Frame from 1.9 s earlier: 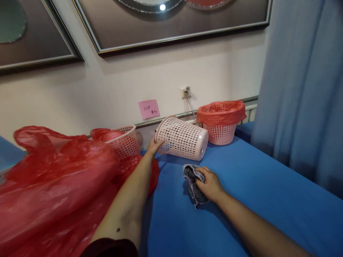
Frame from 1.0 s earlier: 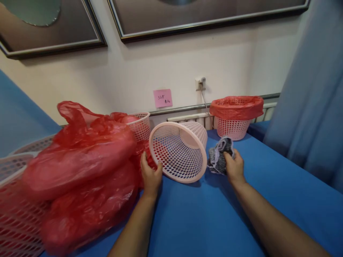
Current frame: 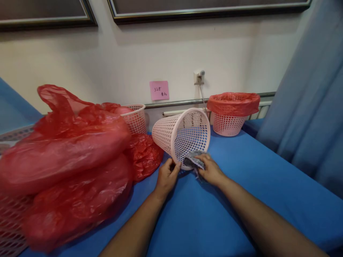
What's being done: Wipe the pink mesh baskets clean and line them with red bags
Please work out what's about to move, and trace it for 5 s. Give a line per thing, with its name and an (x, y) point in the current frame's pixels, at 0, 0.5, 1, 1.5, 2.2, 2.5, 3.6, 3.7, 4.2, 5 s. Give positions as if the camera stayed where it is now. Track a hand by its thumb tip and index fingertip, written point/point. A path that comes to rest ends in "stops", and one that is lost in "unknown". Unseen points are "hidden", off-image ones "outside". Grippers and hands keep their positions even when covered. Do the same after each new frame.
pink mesh basket: (182, 137) (182, 139) (182, 140) (185, 136) (189, 137) (188, 138) (191, 138) (192, 138) (196, 137) (193, 138)
grey cleaning cloth: (194, 162) (203, 153) (202, 154) (195, 158) (206, 152) (188, 173) (192, 172) (192, 172) (196, 169) (192, 170)
left hand: (181, 163)/(179, 166) (172, 157)/(170, 166) (165, 155)/(164, 164) (186, 167)/(187, 165) (174, 159)/(173, 164) (168, 156)/(168, 161) (174, 158)/(174, 162) (172, 157)/(172, 163) (188, 168)/(187, 165) (170, 156)/(168, 157)
right hand: (199, 170)/(193, 158) (210, 163)/(201, 155) (208, 164)/(198, 158) (199, 166)/(196, 152) (209, 162)/(203, 152) (193, 178)/(183, 166) (194, 176)/(185, 165) (197, 175)/(188, 165) (198, 170)/(191, 160) (197, 172)/(189, 162)

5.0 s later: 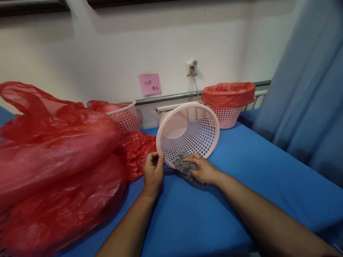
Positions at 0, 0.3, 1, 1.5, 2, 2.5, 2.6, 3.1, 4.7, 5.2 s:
grey cleaning cloth: (187, 167) (198, 151) (202, 147) (196, 153) (189, 162) (204, 143) (192, 159) (203, 146) (182, 113) (215, 124)
left hand: (163, 154)/(161, 156) (164, 155)/(163, 154) (168, 156)/(168, 158) (175, 160)/(175, 160) (185, 168)/(186, 166) (171, 159)/(172, 161) (169, 157)/(169, 162) (165, 157)/(164, 166) (170, 160)/(169, 164) (170, 161)/(169, 164)
right hand: (193, 169)/(184, 158) (203, 157)/(199, 148) (207, 154)/(202, 145) (203, 159)/(195, 150) (191, 166)/(186, 155) (208, 152)/(203, 143) (199, 164)/(191, 155) (210, 150)/(206, 142) (190, 129)/(178, 116) (217, 126)/(220, 116)

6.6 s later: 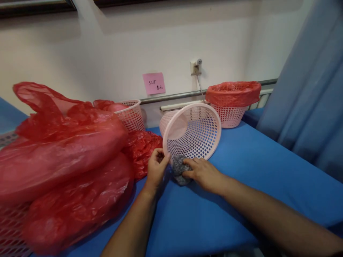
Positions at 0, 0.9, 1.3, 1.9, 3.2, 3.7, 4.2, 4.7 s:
pink mesh basket: (189, 131) (189, 135) (192, 133) (191, 133) (185, 133) (187, 136) (188, 137) (197, 131)
grey cleaning cloth: (181, 170) (216, 125) (172, 145) (200, 157) (213, 150) (220, 147) (188, 112) (179, 166)
left hand: (167, 152)/(166, 155) (182, 161)/(179, 153) (182, 164)/(178, 153) (179, 159)/(174, 156) (174, 157)/(166, 154) (173, 159)/(167, 152) (176, 161)/(171, 152) (182, 170)/(180, 155)
right hand: (188, 173)/(183, 173) (219, 126)/(221, 114) (192, 156)/(175, 152) (206, 159)/(205, 163) (212, 144)/(210, 144) (217, 141)/(215, 141) (197, 122)/(185, 107) (191, 179)/(179, 175)

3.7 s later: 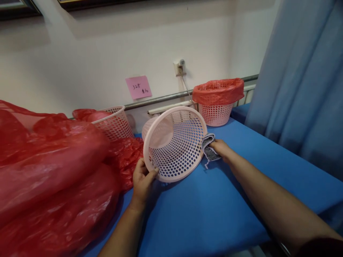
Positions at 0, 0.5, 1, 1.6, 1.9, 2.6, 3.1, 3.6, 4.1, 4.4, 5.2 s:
pink mesh basket: (174, 141) (174, 143) (181, 136) (171, 136) (172, 138) (174, 137) (175, 140) (173, 139) stops
grey cleaning cloth: (210, 148) (168, 118) (165, 175) (194, 155) (209, 145) (205, 148) (214, 135) (204, 149) (183, 175) (188, 173) (176, 163)
left hand: (159, 168)/(153, 160) (162, 170)/(157, 161) (167, 180)/(166, 163) (156, 161)/(153, 160) (159, 165)/(156, 161) (156, 162)/(153, 160) (155, 161)/(154, 161) (159, 163)/(157, 163) (166, 165)/(163, 164) (166, 166)/(164, 167) (167, 167)/(166, 166)
right hand: (206, 143)/(205, 143) (179, 127)/(164, 113) (179, 188)/(166, 185) (200, 159)/(197, 161) (210, 141)/(208, 136) (202, 147)/(199, 149) (214, 134)/(214, 128) (204, 144)/(202, 143) (184, 176)/(175, 163) (191, 171)/(181, 163) (175, 151)/(172, 142)

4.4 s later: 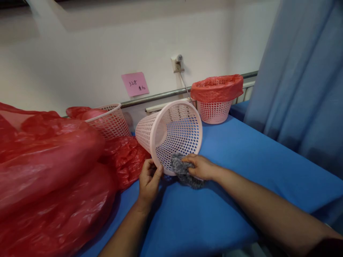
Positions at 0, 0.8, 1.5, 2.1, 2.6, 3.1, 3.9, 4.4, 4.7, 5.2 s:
pink mesh basket: (170, 136) (171, 136) (174, 139) (175, 141) (177, 137) (177, 141) (175, 138) (174, 135) stops
grey cleaning cloth: (186, 171) (173, 162) (192, 133) (185, 109) (174, 185) (189, 139) (208, 153) (203, 153) (200, 153) (170, 170)
left hand: (163, 166)/(161, 166) (163, 167)/(162, 165) (163, 167)/(163, 167) (160, 167)/(157, 152) (163, 168)/(156, 152) (158, 167)/(152, 152) (157, 166)/(147, 151) (161, 165)/(153, 151) stops
right hand: (189, 169)/(178, 161) (172, 149)/(168, 141) (198, 134)/(194, 129) (191, 115)/(186, 96) (184, 194)/(184, 193) (198, 152)/(189, 152) (205, 154)/(204, 154) unknown

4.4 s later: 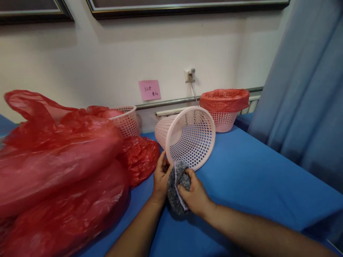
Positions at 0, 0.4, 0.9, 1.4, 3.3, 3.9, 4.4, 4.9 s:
pink mesh basket: (185, 138) (183, 140) (183, 138) (184, 141) (177, 131) stops
grey cleaning cloth: (211, 157) (207, 157) (183, 169) (203, 147) (192, 180) (189, 182) (188, 181) (212, 175)
crumpled red plastic bag: (139, 159) (139, 159) (139, 159) (139, 159) (139, 159) (142, 157) (147, 160) (155, 163)
left hand: (175, 164)/(167, 151) (173, 162)/(166, 149) (173, 162)/(167, 150) (173, 163)/(167, 150) (150, 119)/(152, 123) (156, 169)/(157, 170) (172, 167)/(170, 170) (187, 181)/(186, 182)

